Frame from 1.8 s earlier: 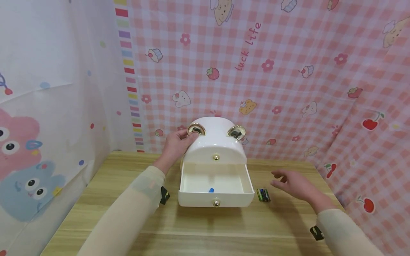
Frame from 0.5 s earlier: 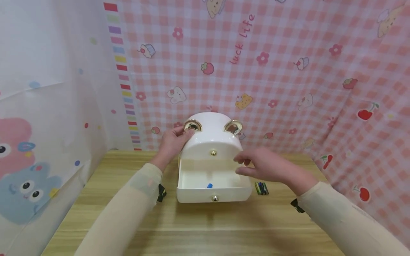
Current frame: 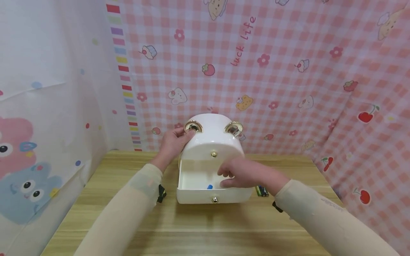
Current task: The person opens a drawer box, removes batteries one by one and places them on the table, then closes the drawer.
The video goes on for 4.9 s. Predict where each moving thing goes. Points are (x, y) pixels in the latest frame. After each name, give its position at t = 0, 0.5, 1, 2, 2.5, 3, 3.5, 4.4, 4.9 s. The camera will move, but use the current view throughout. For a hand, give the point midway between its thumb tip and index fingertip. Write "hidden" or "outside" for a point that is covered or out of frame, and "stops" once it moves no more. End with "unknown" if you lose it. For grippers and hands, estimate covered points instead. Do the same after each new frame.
bright blue battery: (210, 187) (210, 187) (210, 188) (208, 186) (207, 186) (207, 184) (208, 184) (213, 176) (259, 151)
right hand: (219, 179) (212, 182) (209, 186) (210, 183) (206, 183) (205, 184) (205, 183) (211, 174) (255, 150)

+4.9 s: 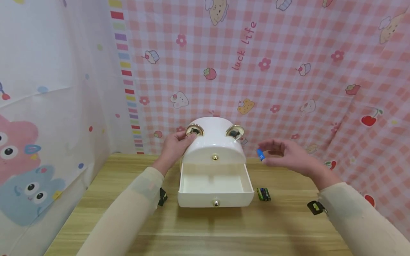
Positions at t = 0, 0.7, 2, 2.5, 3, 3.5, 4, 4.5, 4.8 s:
bright blue battery: (261, 154) (285, 167) (274, 191) (272, 193) stops
right hand: (256, 153) (277, 165) (268, 188) (266, 189) (265, 190) (265, 190) (265, 191) (262, 187) (262, 186)

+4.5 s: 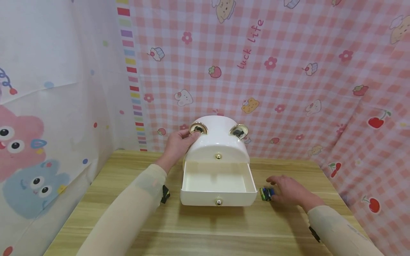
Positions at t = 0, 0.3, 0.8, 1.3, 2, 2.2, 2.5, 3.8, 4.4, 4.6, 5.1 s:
white rectangular drawer with gold knob: (218, 188) (218, 188) (218, 188) (218, 188) (218, 188) (218, 188) (219, 188) (218, 184) (218, 181) (217, 179) (216, 176)
right hand: (265, 187) (264, 186) (257, 193) (245, 205) (226, 207) (221, 204) (217, 202) (214, 195) (214, 189) (214, 187) (212, 182)

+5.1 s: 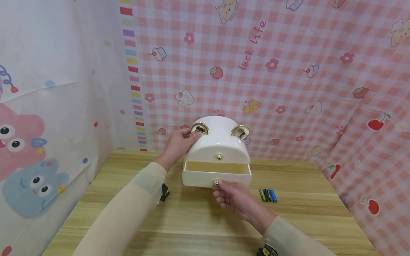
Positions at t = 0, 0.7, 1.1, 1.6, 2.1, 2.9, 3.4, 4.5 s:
right hand: (213, 182) (213, 174) (214, 173) (214, 171) (214, 171) (216, 186) (212, 184) (211, 184)

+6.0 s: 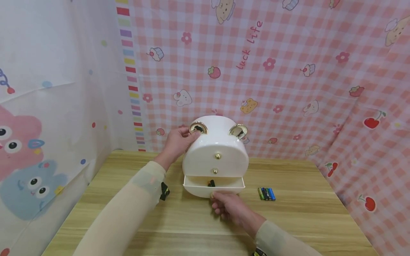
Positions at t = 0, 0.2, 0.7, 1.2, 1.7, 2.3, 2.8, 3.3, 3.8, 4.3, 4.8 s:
white round-bottomed drawer with gold knob: (214, 188) (214, 189) (215, 190) (215, 192) (215, 194) stops
right hand: (210, 194) (210, 195) (210, 198) (210, 203) (210, 205) (210, 208) (210, 209) (210, 208) (210, 209) (212, 215) (220, 191)

